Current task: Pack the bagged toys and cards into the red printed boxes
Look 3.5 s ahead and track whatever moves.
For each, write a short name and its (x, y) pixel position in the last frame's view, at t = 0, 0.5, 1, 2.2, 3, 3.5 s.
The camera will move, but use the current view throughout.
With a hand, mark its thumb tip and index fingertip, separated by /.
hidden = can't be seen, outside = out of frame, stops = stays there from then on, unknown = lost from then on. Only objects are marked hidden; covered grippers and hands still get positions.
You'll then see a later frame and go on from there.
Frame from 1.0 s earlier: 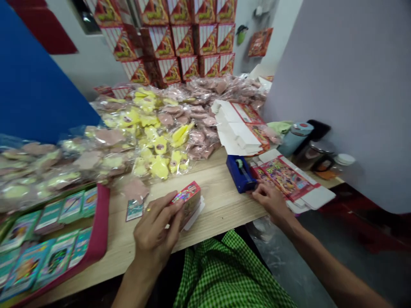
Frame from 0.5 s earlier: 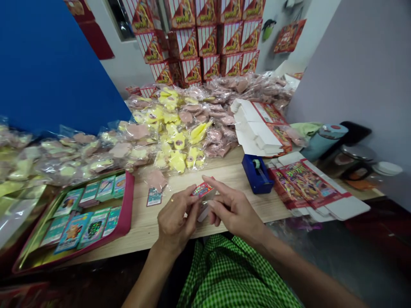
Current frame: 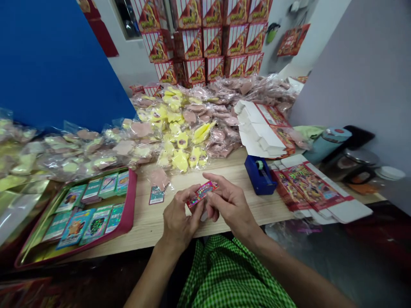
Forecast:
red printed box: (202, 196) (205, 191) (207, 188) (185, 215) (189, 205) (203, 214)
bagged pink toy: hidden hidden hidden (230, 152) (195, 183) (200, 187)
left hand: (201, 199)/(197, 192) (201, 199)/(208, 192) (207, 188)/(206, 188) (190, 233)/(196, 206) (200, 211)/(173, 182) (210, 218)/(185, 180)
right hand: (205, 193)/(200, 176) (206, 194)/(204, 175) (207, 195)/(213, 170) (225, 147)/(228, 149) (209, 186)/(209, 187) (210, 174)/(210, 179)

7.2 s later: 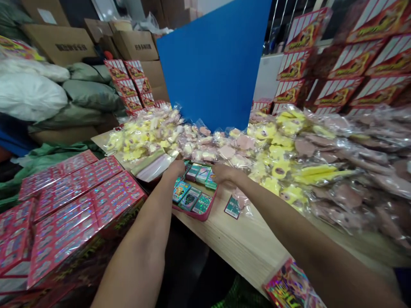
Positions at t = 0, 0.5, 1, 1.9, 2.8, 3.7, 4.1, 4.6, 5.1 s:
bagged pink toy: (243, 201) (243, 201) (243, 201) (243, 201) (243, 201) (262, 189) (261, 198) stops
teal card: (232, 207) (232, 207) (232, 207) (232, 207) (232, 207) (232, 207) (244, 207) (245, 207) (232, 192)
teal card: hidden hidden hidden hidden (223, 197) (254, 246) (251, 248) (250, 242) (243, 220)
orange and blue card: hidden hidden (199, 225) (221, 239) stops
left hand: (189, 170)/(186, 165) (179, 157)/(178, 159) (196, 228)/(202, 226) (192, 210)/(193, 207) (195, 213)/(195, 207) (230, 228)/(231, 224) (242, 215)/(234, 199) (244, 206)/(237, 197) (233, 197)/(231, 193)
right hand: (212, 183)/(214, 178) (212, 183)/(212, 177) (211, 185)/(211, 177) (202, 207)/(206, 201) (231, 190)/(226, 185) (257, 208)/(255, 209) (258, 262)/(254, 241) (256, 261)/(252, 236) (248, 237)/(246, 220)

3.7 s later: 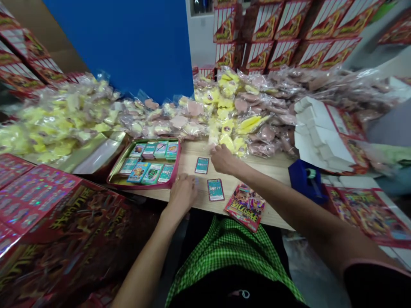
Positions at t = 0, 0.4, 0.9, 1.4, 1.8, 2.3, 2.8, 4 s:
teal card: (202, 165) (204, 165) (205, 166) (191, 155) (208, 173) (196, 165) hidden (208, 162)
teal card: (215, 189) (213, 191) (212, 187) (205, 175) (204, 176) hidden hidden (204, 171)
orange and blue card: (188, 194) (188, 194) (188, 194) (188, 194) (188, 194) (190, 177) (189, 182) (198, 186)
left hand: (195, 184)/(195, 181) (203, 172)/(195, 163) (204, 165)/(198, 161) (192, 159)/(190, 157) (203, 182)/(201, 178) (198, 193)/(193, 180) (189, 196)/(193, 186) (200, 158)/(196, 160)
right hand: (213, 162)/(213, 164) (218, 198)/(215, 186) (218, 198)/(213, 183) (210, 185)/(207, 175) (216, 187)/(211, 180) (205, 174)/(199, 167) unknown

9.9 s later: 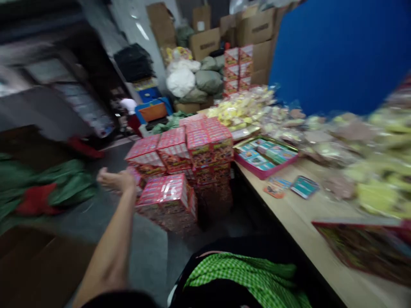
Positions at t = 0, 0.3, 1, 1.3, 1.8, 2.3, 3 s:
red printed box: hidden (371, 247) outside outside outside outside outside

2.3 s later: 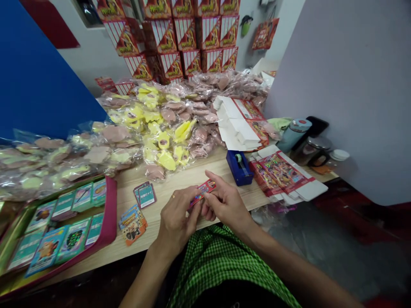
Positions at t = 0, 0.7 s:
left hand: (198, 201)/(202, 193) (202, 189)/(200, 190)
right hand: (202, 195)/(202, 172) (207, 201)/(215, 174)

